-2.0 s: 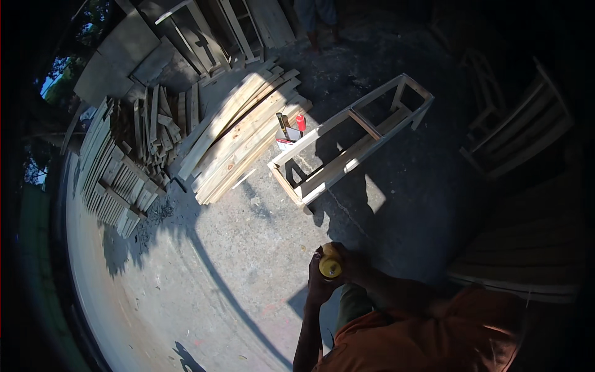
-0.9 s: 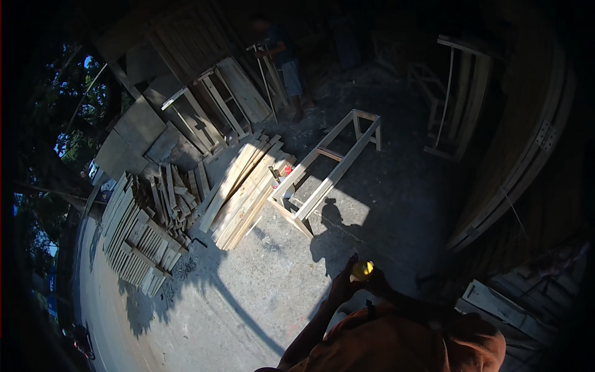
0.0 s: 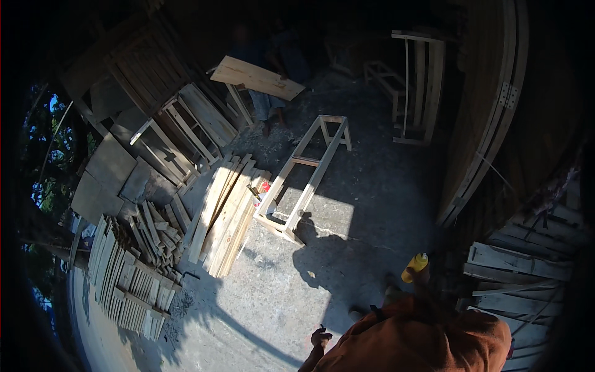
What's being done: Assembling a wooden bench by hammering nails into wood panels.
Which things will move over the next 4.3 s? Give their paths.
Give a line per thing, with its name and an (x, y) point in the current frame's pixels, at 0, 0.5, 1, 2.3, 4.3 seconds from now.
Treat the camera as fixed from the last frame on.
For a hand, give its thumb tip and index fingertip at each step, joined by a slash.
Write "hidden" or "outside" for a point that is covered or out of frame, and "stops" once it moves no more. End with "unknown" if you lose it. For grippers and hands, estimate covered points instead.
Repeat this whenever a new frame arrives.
yellow glue bottle: (415, 267) (433, 226) (449, 157) (447, 100) hidden
small bunch of nails: (323, 328) (365, 246) (417, 124) hidden hidden
left hand: (332, 333)/(328, 328) (369, 254)/(366, 247) (421, 128)/(420, 127) (431, 54)/(428, 49) (358, 192)/(352, 192)
right hand: (410, 270)/(423, 260) (428, 222)/(439, 217) (446, 151)/(451, 148) (442, 91)/(450, 91) (390, 161)/(392, 163)

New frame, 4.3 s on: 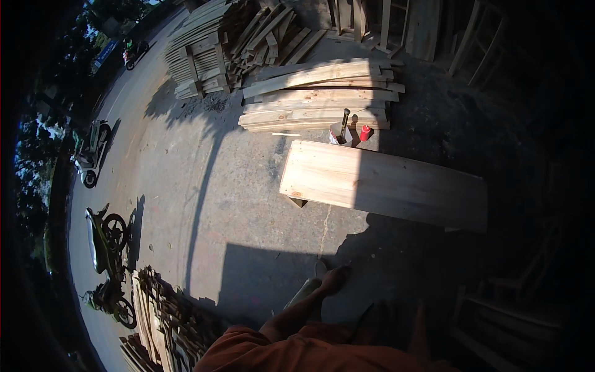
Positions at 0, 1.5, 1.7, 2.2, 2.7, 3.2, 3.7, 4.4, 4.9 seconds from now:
white plastic nail tub: (340, 136) (337, 152) (333, 148) (334, 145) (311, 120) (299, 140) (348, 248) (367, 238) (370, 235)
claw hammer with yellow band: (344, 124) (343, 121) (339, 137) (337, 130) (338, 173) (322, 311) (365, 300) (395, 284) (393, 286)
left hand: (339, 279)/(340, 270) (334, 150)/(332, 154) (333, 151)/(332, 156) (319, 154)/(318, 155) (298, 127)/(300, 122) (280, 147)/(287, 143) (343, 247)/(343, 248) (360, 240)/(356, 238) (362, 238)/(358, 236)
right hand: (409, 301)/(407, 302) (335, 120)/(339, 121) (331, 144)/(333, 147) (321, 143)/(324, 144) (300, 179)/(305, 185) (301, 298)/(300, 299) (342, 298)/(342, 302) (376, 289)/(380, 294) (327, 337)/(324, 342)

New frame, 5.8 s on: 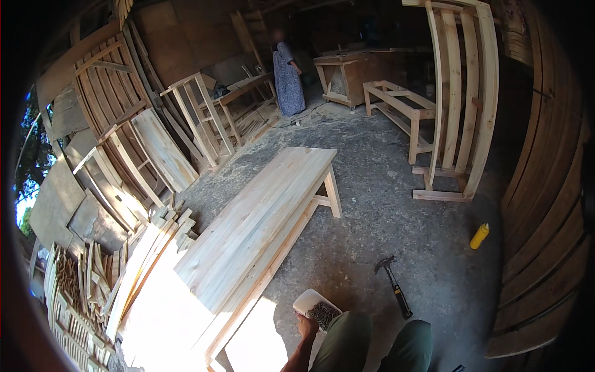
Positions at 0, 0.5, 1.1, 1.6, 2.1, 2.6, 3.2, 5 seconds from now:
white plastic nail tub: (317, 310) (320, 309) (321, 310) (324, 308) (354, 307) (420, 332) (425, 351) hidden
short black claw hammer: hidden (446, 336) (444, 348) (444, 346) (436, 348) outside hidden (413, 212)
left hand: (312, 316)/(302, 315) (317, 315)/(306, 314) (316, 315)/(307, 314) (319, 313)/(311, 311) (353, 317)/(341, 311) (410, 346)/(396, 334) (411, 360)/(409, 352) (294, 248)/(296, 237)
right hand: outside (441, 339)/(445, 339) (445, 345)/(443, 348) (445, 342)/(444, 344) (440, 344)/(440, 345) outside unknown

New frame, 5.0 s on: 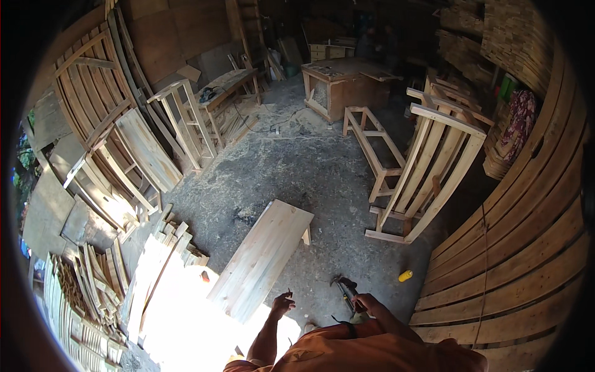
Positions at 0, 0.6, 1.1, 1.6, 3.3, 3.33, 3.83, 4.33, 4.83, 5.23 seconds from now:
short black claw hammer: (350, 288) (400, 303) (372, 307) (344, 307) hidden hidden hidden (300, 295) (300, 295) hidden
wide wooden bench-top panel: (256, 265) (256, 265) (256, 265) (256, 265) (263, 251) (263, 251) (264, 251) (263, 258) (245, 279) (220, 330)
small bunch of nails: (289, 293) hidden hidden hidden hidden hidden hidden hidden hidden outside
right hand: (353, 299)/(352, 302) (394, 309)/(392, 309) (378, 321)/(372, 314) (336, 306)/(342, 309) (289, 260)/(292, 262) (289, 260)/(292, 262) (289, 262)/(294, 262) (287, 262)/(292, 263) (271, 276)/(276, 271) (243, 319)/(240, 314)

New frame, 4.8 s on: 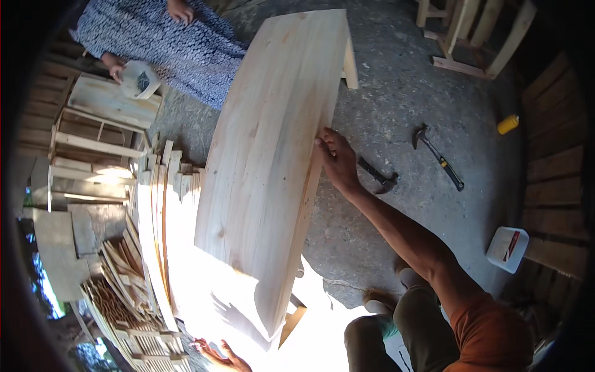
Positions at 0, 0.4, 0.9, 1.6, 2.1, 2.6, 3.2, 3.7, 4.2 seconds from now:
wide wooden bench-top panel: (265, 167) (245, 275) (239, 264) (241, 258) (249, 248) (257, 226) (259, 214) (254, 226) (251, 213)
small bunch of nails: hidden outside (203, 329) (179, 303) (183, 303) hidden hidden hidden (182, 302)
left hand: (217, 337)/(196, 337) outside (206, 337)/(202, 320) (183, 309)/(184, 299) (186, 306)/(186, 298) unknown
right hand: (322, 139)/(331, 128) (284, 267)/(270, 263) (277, 311)/(255, 302) (276, 335)/(252, 318) (277, 336)/(253, 319) (274, 337)/(250, 319) (274, 337)/(250, 320) (267, 349)/(250, 347) (268, 349)/(249, 351)

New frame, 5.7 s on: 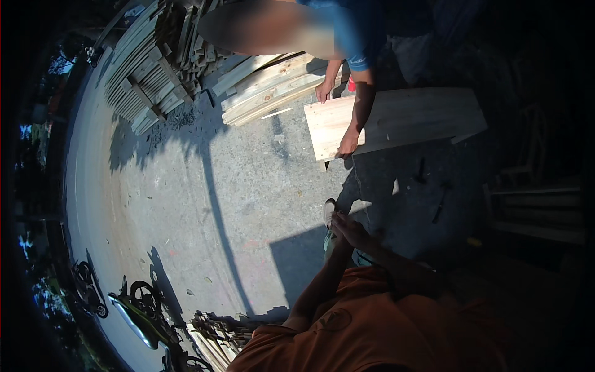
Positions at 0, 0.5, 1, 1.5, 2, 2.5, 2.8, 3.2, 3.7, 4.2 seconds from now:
small bunch of nails: hidden hidden (360, 220) (376, 223) (360, 200) (338, 216) (383, 211) (442, 201) (439, 207) (394, 218)
left hand: (337, 223)/(339, 222) (362, 233)/(366, 231) (362, 224)/(357, 223) (350, 214)/(348, 212) (364, 206)/(359, 203) (341, 215)/(340, 217) (388, 208)/(380, 215) (435, 209)/(435, 204) (437, 219)/(439, 212) (397, 221)/(395, 219)
right hand: (337, 220)/(336, 214) (370, 242)/(373, 245) (390, 233)/(389, 236) (424, 263)/(424, 265) (419, 258)/(417, 263) (422, 258)/(420, 261) (433, 236)/(431, 236) (439, 207)/(439, 204) (449, 218)/(445, 225) (458, 214)/(455, 221)

